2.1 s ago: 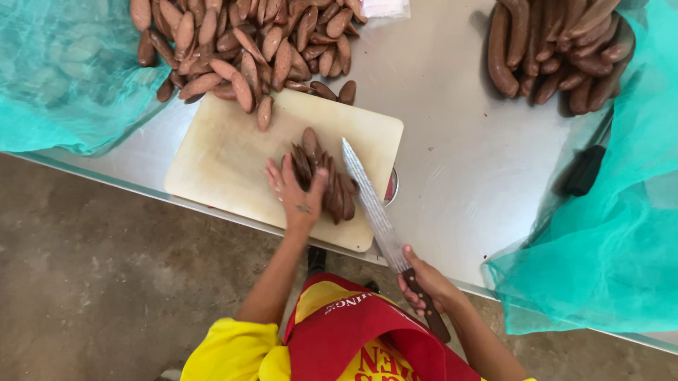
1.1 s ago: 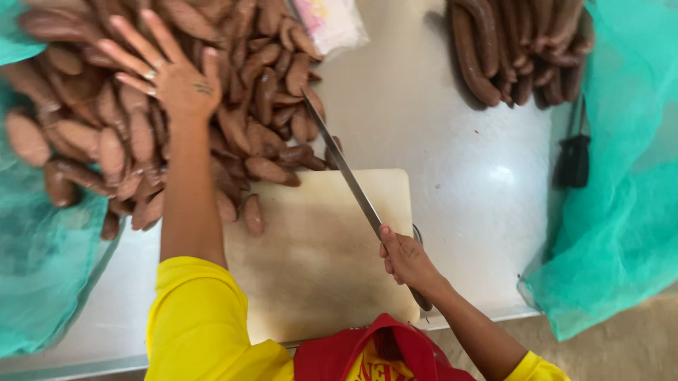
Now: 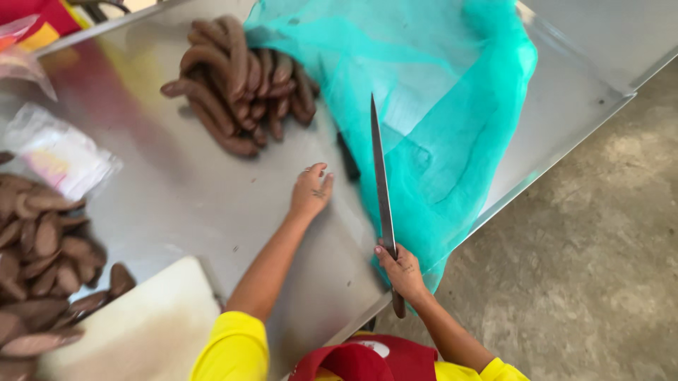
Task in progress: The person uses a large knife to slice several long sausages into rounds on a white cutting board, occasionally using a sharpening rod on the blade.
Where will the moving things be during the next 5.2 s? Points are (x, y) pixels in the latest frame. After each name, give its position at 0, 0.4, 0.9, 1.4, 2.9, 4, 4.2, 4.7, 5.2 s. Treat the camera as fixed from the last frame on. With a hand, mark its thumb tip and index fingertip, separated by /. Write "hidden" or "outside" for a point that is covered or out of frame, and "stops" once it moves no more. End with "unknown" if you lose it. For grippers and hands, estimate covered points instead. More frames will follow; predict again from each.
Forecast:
large knife with dark handle: (383, 196) (489, 151) (300, 272) (317, 211) (313, 252) (306, 248) (233, 319) (307, 260) (434, 166)
sharpening rod with black handle: (341, 140) (334, 146) (313, 241) (263, 279) (282, 256) (254, 251) (292, 242) (327, 227) (376, 179)
left hand: (331, 176)/(323, 164) (347, 190)/(336, 189) (318, 329)/(305, 325) outside/(274, 371) (286, 352)/(276, 349) (279, 348)/(273, 346) (297, 337)/(288, 335) (311, 319)/(304, 314) (377, 230)/(365, 228)
right hand: (378, 248)/(381, 252) (466, 190)/(466, 197) (355, 297)/(360, 283) (356, 257)/(363, 269) (341, 267)/(350, 270) (340, 275)/(340, 272) (312, 314)/(323, 305) (358, 283)/(366, 283) (438, 213)/(432, 232)

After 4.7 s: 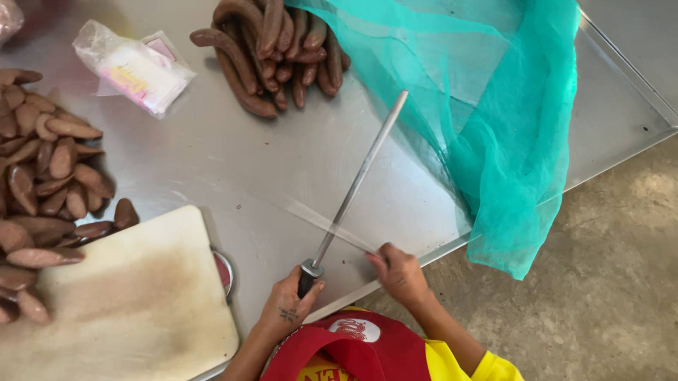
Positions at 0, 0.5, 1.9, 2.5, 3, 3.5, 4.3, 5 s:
large knife with dark handle: (323, 222) (484, 141) (430, 161) (250, 226) (263, 259) (278, 287) (190, 289) (294, 295)
sharpening rod with black handle: (351, 194) (416, 141) (477, 120) stops
brown sausage: (233, 53) (233, 53) (225, 204) (175, 300) (156, 311) (150, 313) (155, 310) (152, 307)
left hand: (319, 284)/(312, 277) (403, 202)/(390, 196) (221, 227)/(222, 218) (210, 302)/(187, 275) (205, 309)/(186, 294) (211, 302)/(203, 301) stops
right hand: (373, 255)/(381, 256) (475, 197)/(463, 215) (417, 238)/(419, 244) (290, 277)/(304, 282) (308, 295)/(326, 295) (322, 293)/(345, 293) (241, 287)/(267, 286) (340, 305)/(370, 314)

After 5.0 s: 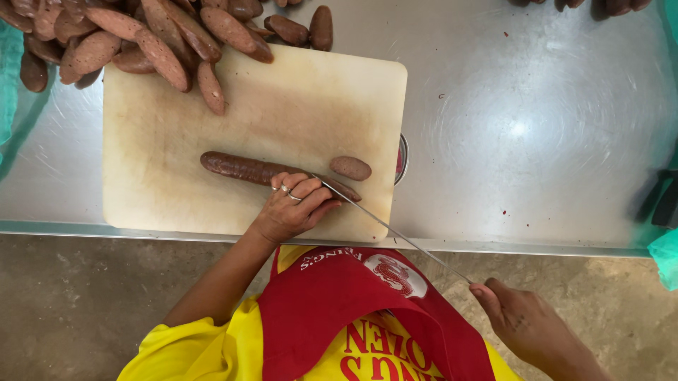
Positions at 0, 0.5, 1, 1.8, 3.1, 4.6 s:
large knife with dark handle: (403, 237) (342, 192) (390, 236) (382, 223) (366, 223) (238, 139)
brown sausage: (278, 175) (275, 175) (272, 175) (273, 174) (278, 173) (292, 168)
left hand: (336, 202)/(329, 197) (327, 203)/(317, 196) (323, 199)/(316, 193) (306, 195)/(298, 192) (299, 192)/(291, 185) (287, 187)/(279, 179)
right hand: (472, 286)/(483, 304) (402, 227)/(411, 235) (456, 282)/(468, 298) (446, 265)/(458, 286) (433, 267)/(445, 284) (313, 197)/(330, 201)

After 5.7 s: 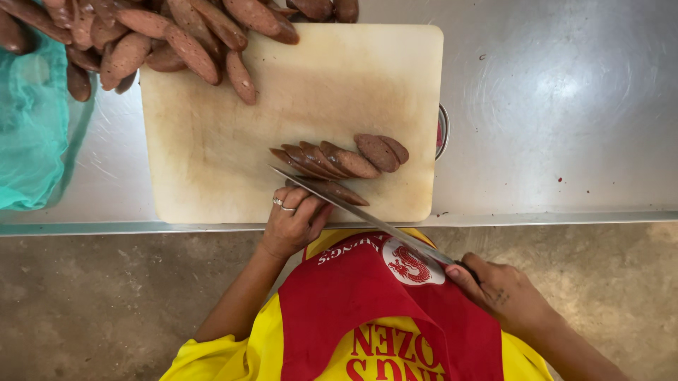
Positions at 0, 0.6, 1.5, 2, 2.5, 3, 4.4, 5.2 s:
large knife with dark handle: (371, 219) (305, 189) (347, 202) (321, 189) (378, 231) (337, 208) (401, 231) (429, 99)
brown sausage: (328, 169) (326, 172) (327, 170) (324, 167) (330, 166) (329, 170) (291, 182) hidden
left hand: (327, 205)/(324, 195) (330, 205)/(326, 195) (330, 205)/(320, 199) (323, 202)/(314, 197) (319, 207)/(310, 196) (320, 208)/(315, 197) (336, 175)/(264, 173) outside
right hand: (451, 271)/(469, 274) (377, 225)/(398, 227) (418, 239)/(432, 241) (387, 226)/(413, 230) (458, 284)/(464, 278) (415, 251)/(430, 253) (439, 241)/(458, 276) (461, 156)/(436, 200)

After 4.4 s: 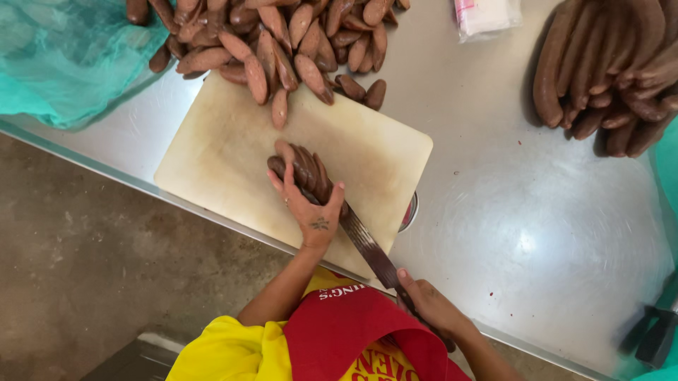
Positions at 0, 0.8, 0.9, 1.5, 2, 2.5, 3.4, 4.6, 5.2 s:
large knife with dark handle: (373, 254) (424, 157) (428, 160) (498, 217) (541, 237) (388, 210) (396, 270) (368, 243) (390, 255)
long brown sausage: (549, 64) (549, 64) (549, 64) (549, 64) (513, 57) (340, 193) (311, 178) stops
left hand: (341, 183)/(288, 159) outside outside (518, 37)/(505, 35) (487, 77)/(483, 63) (321, 208)/(320, 180) (366, 232)/(369, 228) (363, 231)/(366, 224) (351, 221)/(354, 220)
right hand: (403, 268)/(409, 309) (437, 202)/(409, 234) (444, 218)/(415, 246) (501, 281)/(467, 294) (530, 304)/(488, 308) (435, 279)/(425, 299) (458, 333)/(468, 355) (426, 303)/(432, 320) (443, 307)/(443, 324)

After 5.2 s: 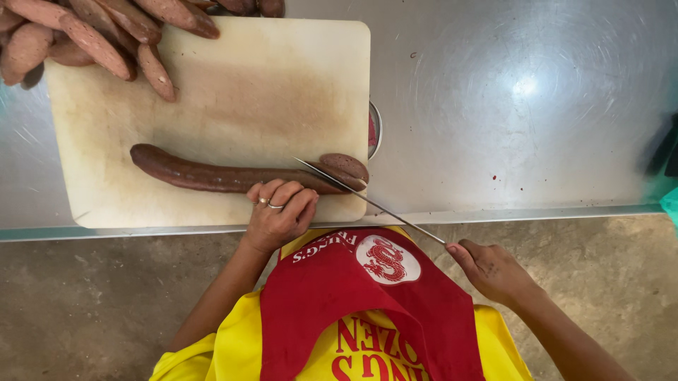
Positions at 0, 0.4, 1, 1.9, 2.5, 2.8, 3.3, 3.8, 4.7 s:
large knife with dark handle: (376, 205) (373, 222) (356, 203) (266, 163) (355, 223) (233, 151) (346, 220) (221, 151) (360, 221)
long brown sausage: (238, 180) (236, 178) (236, 180) (224, 174) (223, 174) (220, 173) (216, 172) (213, 172) (273, 183)
left hand: (313, 197)/(313, 197) (318, 198)/(316, 194) (302, 194)/(296, 192) (286, 194)/(291, 190) (285, 194)/(282, 190) (285, 194)/(284, 191) (272, 191)/(266, 190) (273, 190)/(265, 187) (303, 204)/(301, 200)
right hand: (448, 244)/(455, 256) (456, 269)/(474, 281) (428, 239)/(437, 251) (344, 208)/(366, 213) (433, 276)/(455, 287) (315, 202)/(341, 208) (435, 277)/(450, 286) (302, 201)/(331, 208) (443, 273)/(461, 277)

